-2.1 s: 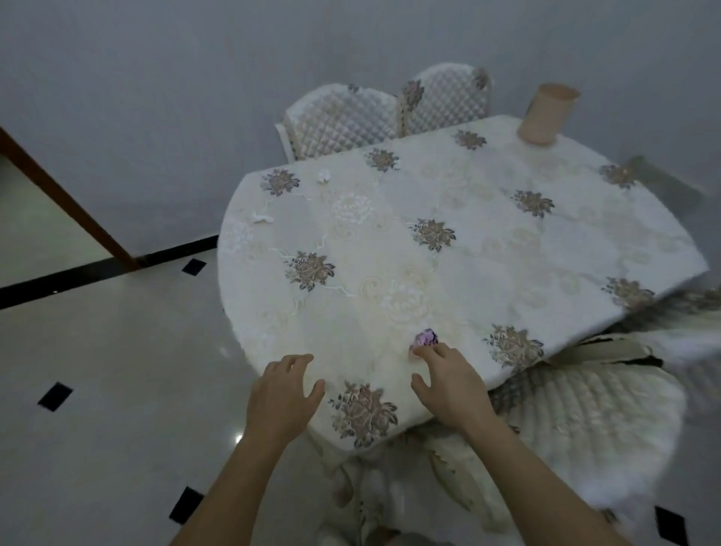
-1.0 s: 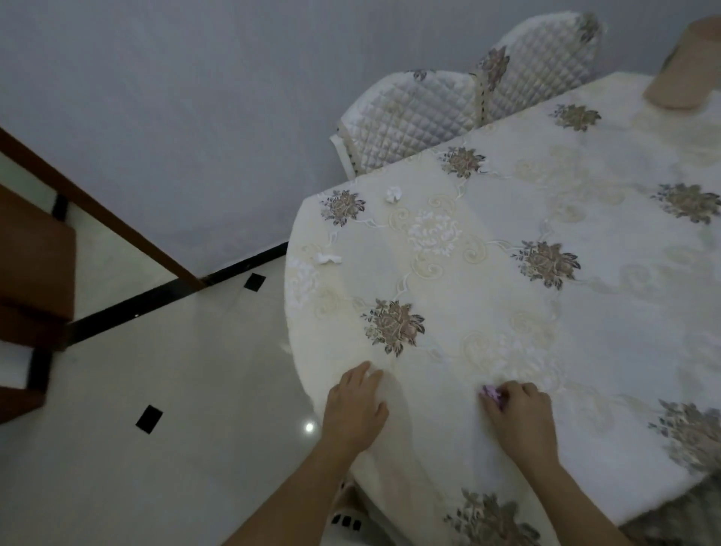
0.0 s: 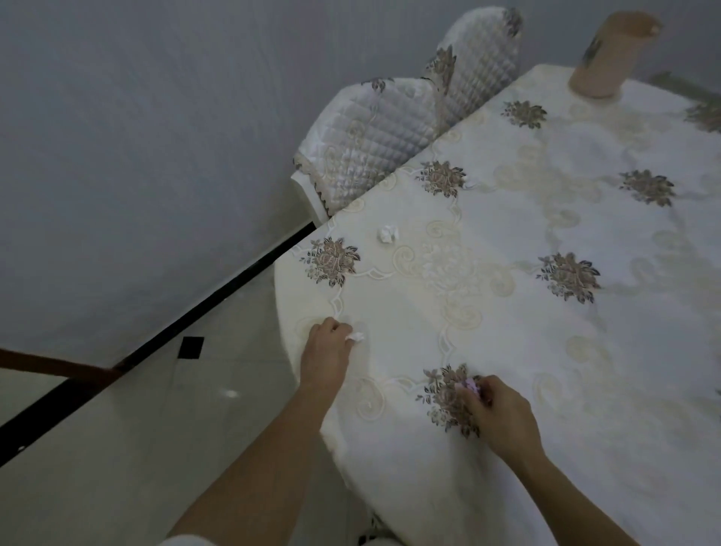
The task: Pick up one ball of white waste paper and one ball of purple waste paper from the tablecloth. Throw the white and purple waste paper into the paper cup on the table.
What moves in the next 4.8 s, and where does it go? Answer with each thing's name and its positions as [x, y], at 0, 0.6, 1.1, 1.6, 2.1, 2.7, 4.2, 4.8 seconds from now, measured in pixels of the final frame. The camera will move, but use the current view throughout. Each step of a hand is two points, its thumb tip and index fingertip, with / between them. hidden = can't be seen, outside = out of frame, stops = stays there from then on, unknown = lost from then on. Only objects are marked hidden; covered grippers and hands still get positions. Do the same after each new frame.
purple crumpled paper ball: [472, 387] [541, 363] outside outside hidden hidden outside outside
elongated white paper wad: [354, 335] [436, 324] [719, 363] outside outside hidden outside outside
left hand: [350, 346]/[348, 344] [442, 328]/[428, 339] outside/[687, 385] outside outside unknown
right hand: [463, 387]/[476, 402] [529, 360]/[540, 381] outside outside outside unknown

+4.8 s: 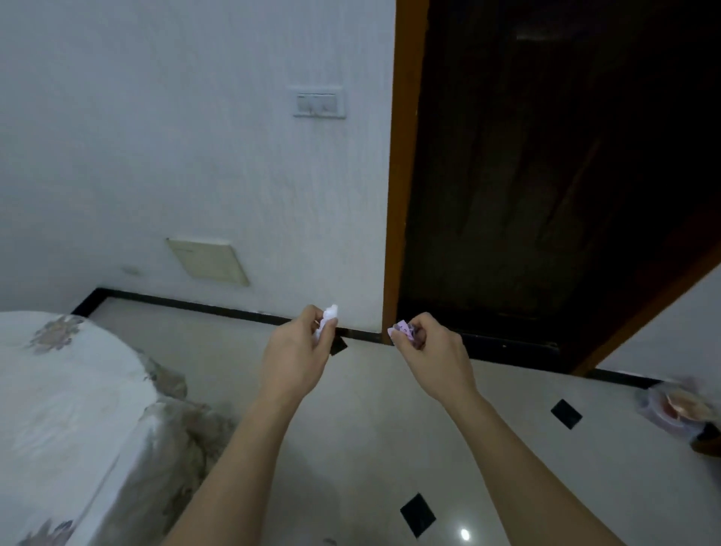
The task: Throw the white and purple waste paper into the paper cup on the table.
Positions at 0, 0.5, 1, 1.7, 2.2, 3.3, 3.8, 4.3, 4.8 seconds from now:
purple crumpled paper ball: [403, 331] [322, 277] [239, 226] [129, 210] [63, 222] outside outside outside outside
elongated white paper wad: [328, 317] [244, 267] [157, 211] [53, 192] outside outside outside hidden hidden
left hand: [333, 312]/[321, 339] [246, 263]/[242, 283] [159, 209]/[159, 225] [56, 190]/[59, 200] outside outside outside outside outside
right hand: [394, 332]/[407, 342] [300, 262]/[316, 270] [210, 205]/[224, 210] [103, 183]/[120, 185] [37, 192]/[54, 190] outside outside outside outside

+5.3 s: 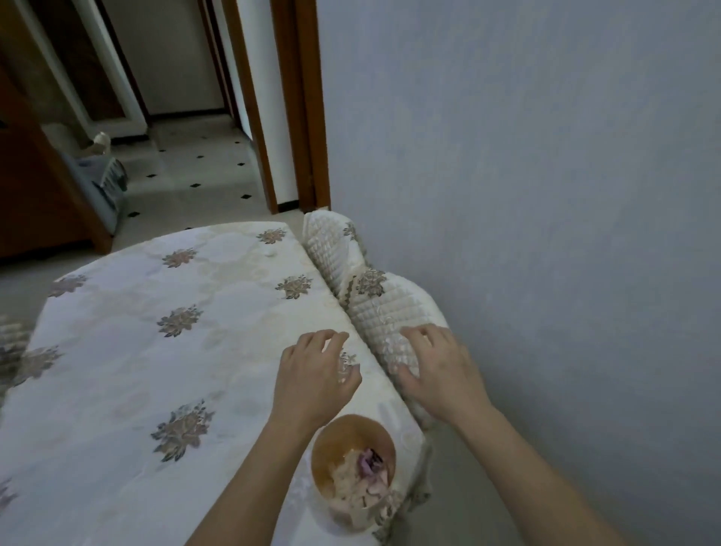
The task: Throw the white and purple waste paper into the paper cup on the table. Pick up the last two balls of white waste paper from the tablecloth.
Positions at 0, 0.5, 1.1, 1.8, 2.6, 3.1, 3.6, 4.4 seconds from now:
left hand: [354, 369]/[343, 344] [491, 359]/[481, 333] [525, 278]/[507, 264] [458, 241]/[440, 236] [374, 197]/[363, 194] [320, 197]/[308, 197] [289, 208]/[277, 218] [307, 268]/[300, 286]
right hand: [403, 366]/[406, 340] [554, 390]/[568, 362] [553, 294]/[555, 276] [479, 234]/[471, 222] [387, 193]/[381, 188] [325, 192]/[317, 189] [282, 194]/[273, 191] [279, 242]/[267, 243]

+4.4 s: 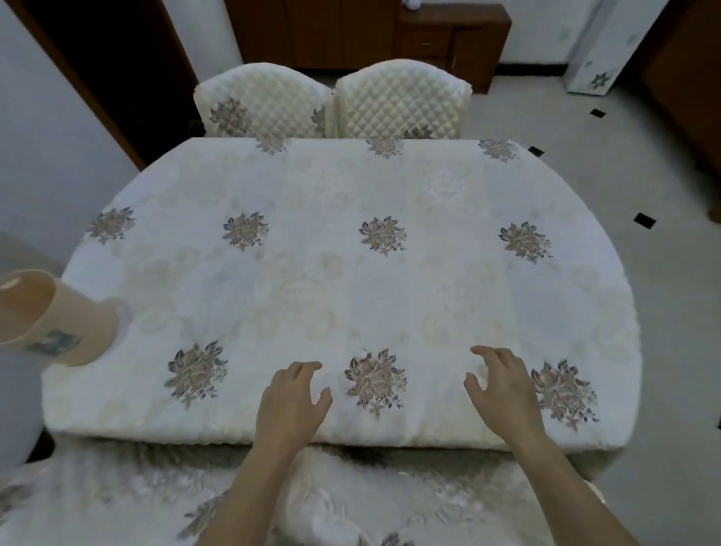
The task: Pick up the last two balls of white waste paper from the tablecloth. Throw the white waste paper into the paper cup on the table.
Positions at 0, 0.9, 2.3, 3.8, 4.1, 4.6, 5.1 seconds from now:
round white paper ball: hidden [492, 365] [533, 255] outside outside outside outside
small white crumpled paper: [360, 357] [363, 354] [414, 256] outside outside outside outside
left hand: [327, 391]/[319, 373] [368, 361]/[365, 350] [422, 257]/[418, 269] outside outside outside outside
right hand: [470, 378]/[474, 353] [488, 380]/[497, 353] [525, 262]/[539, 277] outside outside outside outside

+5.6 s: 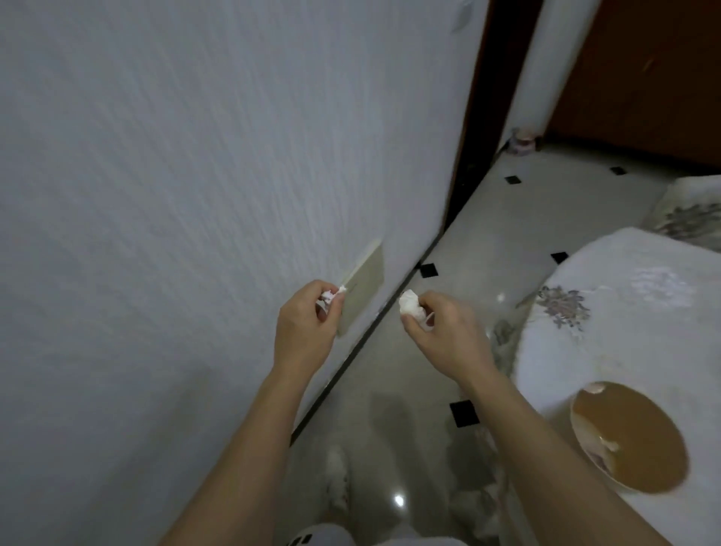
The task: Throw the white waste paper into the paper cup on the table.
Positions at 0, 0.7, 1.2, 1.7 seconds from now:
round white paper ball: [411, 305] [576, 245] outside outside
small white crumpled paper: [330, 296] [511, 204] [688, 320] [681, 376]
left hand: [341, 294]/[339, 304] [521, 205]/[512, 212] [699, 326]/[690, 329] [694, 386]/[682, 385]
right hand: [405, 314]/[418, 321] [565, 244]/[572, 257] outside [719, 445]/outside

